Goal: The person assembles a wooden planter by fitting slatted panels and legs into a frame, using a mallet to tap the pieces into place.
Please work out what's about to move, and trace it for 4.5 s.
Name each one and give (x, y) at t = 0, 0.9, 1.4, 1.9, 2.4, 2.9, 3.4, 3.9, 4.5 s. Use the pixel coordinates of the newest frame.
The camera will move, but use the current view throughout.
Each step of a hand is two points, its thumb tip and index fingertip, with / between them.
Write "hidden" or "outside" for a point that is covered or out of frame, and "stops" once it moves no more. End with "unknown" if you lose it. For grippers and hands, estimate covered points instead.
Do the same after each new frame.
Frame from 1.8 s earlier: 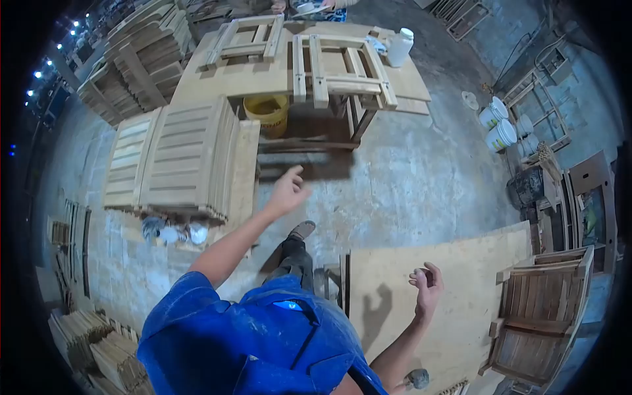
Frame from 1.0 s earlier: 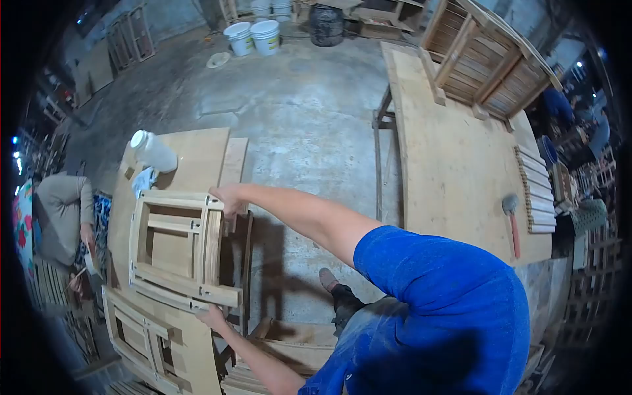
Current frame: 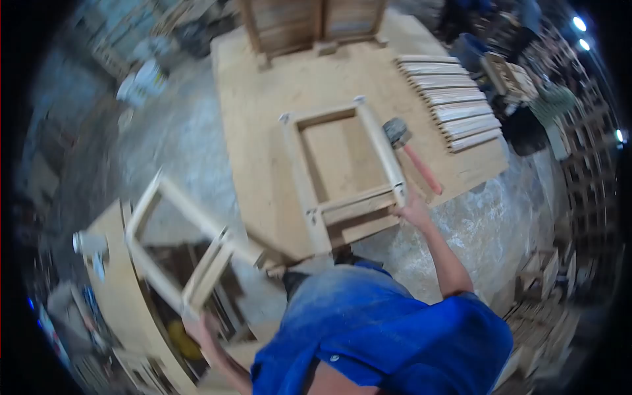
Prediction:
wooden side frame: (344, 168) (364, 152) stops
wooden side frame: (188, 247) (285, 189) stops
slatted wooden panel: outside outside outside outside (192, 127) (232, 62) (243, 69) stops
left hand: (205, 312)/(193, 305) (240, 300)/(204, 308) outside outside (103, 148)/(80, 159) (171, 63)/(170, 66) (183, 51)/(177, 53) stops
right hand: (394, 211)/(404, 184) (409, 171)/(423, 161) (259, 172)/(259, 158) (249, 197)/(241, 189) (225, 105)/(227, 114) (288, 33)/(283, 43) (310, 43)/(310, 46) (418, 140)/(426, 156) outside

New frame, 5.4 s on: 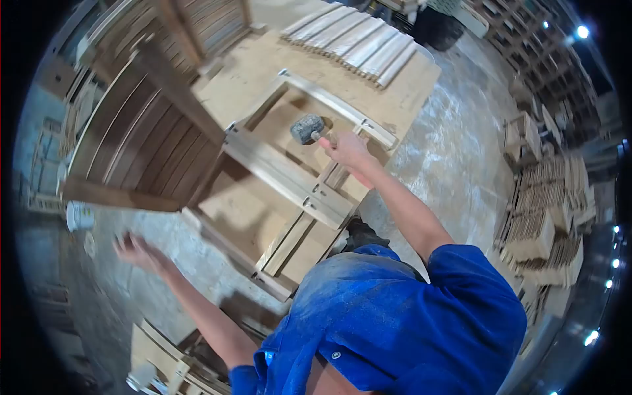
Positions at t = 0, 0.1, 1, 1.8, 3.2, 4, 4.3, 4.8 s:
curved wooden rail: hidden hidden (423, 85) (383, 74) (143, 244) hidden hidden hidden
curved wooden rail: hidden hidden (406, 101) (452, 79) (225, 72) hidden hidden (192, 102)
left hand: (130, 232)/(115, 237) (165, 258)/(149, 261) (407, 113)/(408, 120) (389, 85)/(384, 80) (111, 204)/(108, 210) unknown
right hand: (332, 149)/(340, 144) (349, 121)/(360, 119) (416, 128)/(422, 127) (445, 77)/(447, 80) (197, 108)/(209, 97) unknown

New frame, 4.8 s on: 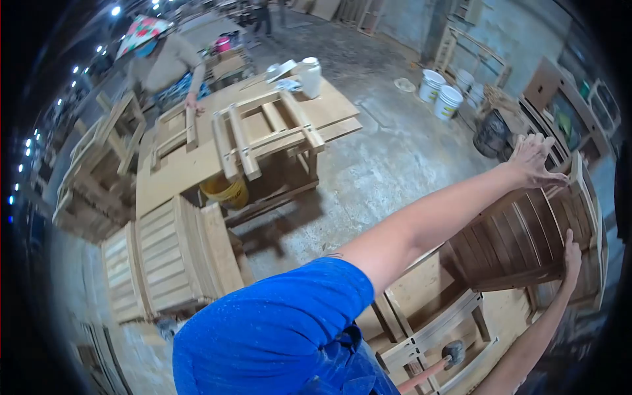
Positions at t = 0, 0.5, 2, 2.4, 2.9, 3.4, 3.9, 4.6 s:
slatted wooden panel: (176, 257) (176, 257) (138, 267) (413, 332) (446, 305) (452, 307) stops
red-handled rubber mallet: (436, 367) (436, 367) (436, 367) (436, 367) (436, 367) (432, 369) hidden outside
left hand: (559, 196)/(541, 157) (219, 310)/(193, 285) (90, 295)/(79, 285) outside/(274, 381) (449, 257)/(444, 249) (461, 270)/(455, 260) (462, 268)/(462, 257) (453, 265)/(452, 253)
right hand: (569, 230)/(569, 247) (521, 271)/(521, 262) (171, 344)/(180, 321) (437, 393)/(441, 382) (463, 359)/(463, 352) (444, 367)/(452, 366) outside outside

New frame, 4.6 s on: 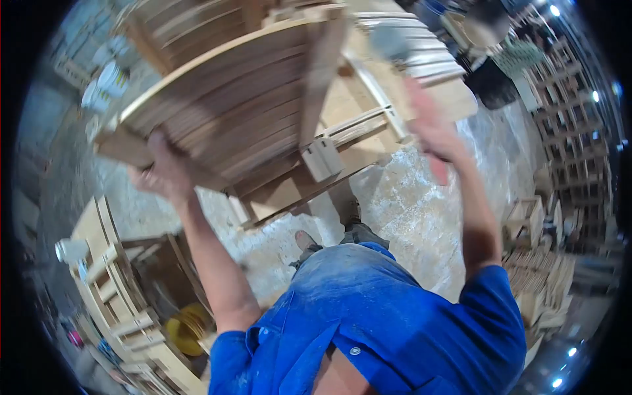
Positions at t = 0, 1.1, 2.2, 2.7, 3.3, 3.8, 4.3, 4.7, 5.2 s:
wooden side frame: (357, 109) (357, 109) (357, 109) (357, 109) (357, 109) (357, 109) (344, 91) (339, 91) (362, 36)
slatted wooden panel: (237, 109) (245, 125) stops
red-handled rubber mallet: (415, 94) (347, 119) (347, 119) (347, 119) (347, 119) (353, 117) (406, 102) (405, 103) (416, 63)
curved wooden rail: hidden (475, 98) (212, 246) (146, 218) (178, 186) (172, 181) (172, 181) (172, 181) hidden
curved wooden rail: hidden (488, 97) (492, 106) (428, 120) (335, 93) (329, 93) stops
left hand: (157, 132)/(152, 131) (456, 110)/(449, 112) (262, 189)/(227, 191) (209, 201)/(196, 205) (215, 192)/(207, 192) (259, 220)/(239, 220) (386, 141)/(372, 117) (393, 117)/(376, 103) (467, 54)/(419, 38)
right hand: (410, 124)/(408, 96) (456, 127)/(453, 129) (468, 145)/(463, 136) (355, 134)/(363, 120) (304, 150)/(312, 150) (370, 142)/(380, 128) (429, 132)/(432, 120) (427, 123)/(428, 113) (413, 61)/(396, 59)

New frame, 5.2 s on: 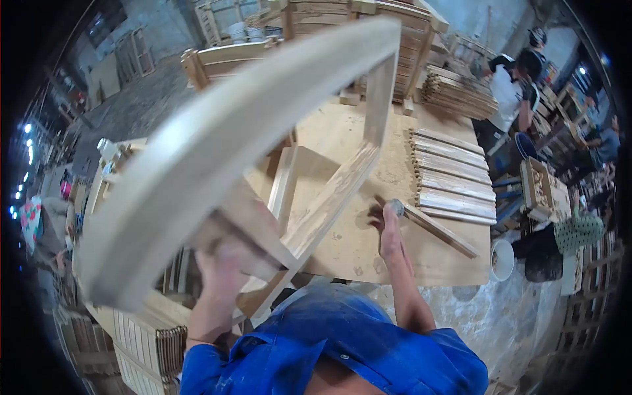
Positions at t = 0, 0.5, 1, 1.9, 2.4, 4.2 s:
wooden side frame: (267, 168) (172, 133) (171, 121) (186, 109) (187, 117) (174, 118)
left hand: (222, 230)/(248, 194) (90, 148)/(112, 141) (99, 164)/(109, 170) (255, 34)/(254, 32) (260, 41)/(257, 30) (126, 50)/(129, 36)
right hand: (387, 206)/(379, 196) (258, 35)/(254, 40) (274, 43)/(279, 53) (272, 55)/(286, 56) (392, 233)/(402, 230) (408, 204)/(418, 200)

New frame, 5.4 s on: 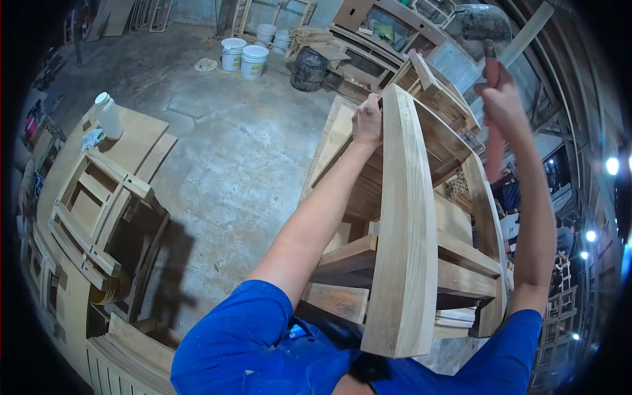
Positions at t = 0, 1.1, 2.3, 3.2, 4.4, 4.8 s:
wooden side frame: (439, 217) (439, 217) (467, 200) (456, 202) (437, 184) (441, 184)
wooden side frame: (349, 279) (349, 279) (349, 279) (349, 279) (349, 279) (373, 268)
slatted wooden panel: (367, 188) (367, 188) (367, 188) (367, 188) (367, 188) (423, 147)
slatted wooden panel: (351, 262) (351, 262) (351, 262) (351, 262) (351, 262) (407, 236)
red-handled rubber mallet: (491, 74) (562, 233) (460, 297) (528, 256) (542, 173) (480, 261)
curved wooden rail: (415, 186) (415, 186) (415, 186) (415, 186) (415, 186) (457, 172)
curved wooden rail: hidden (377, 194) (360, 240) (360, 240) (360, 240) (379, 224)
curved wooden rail: (428, 268) (428, 268) (428, 268) (428, 268) (428, 268) (445, 262)
left hand: (387, 104)/(378, 99) (410, 201)/(397, 177) (499, 231)/(484, 217) (501, 225)/(488, 216) (367, 231)/(358, 224) (408, 226)/(396, 215)
right hand: (474, 95)/(472, 81) (550, 201)/(563, 157) (454, 305)/(464, 297) (499, 248)/(502, 235) (523, 170)/(528, 160) (468, 258)/(466, 249)

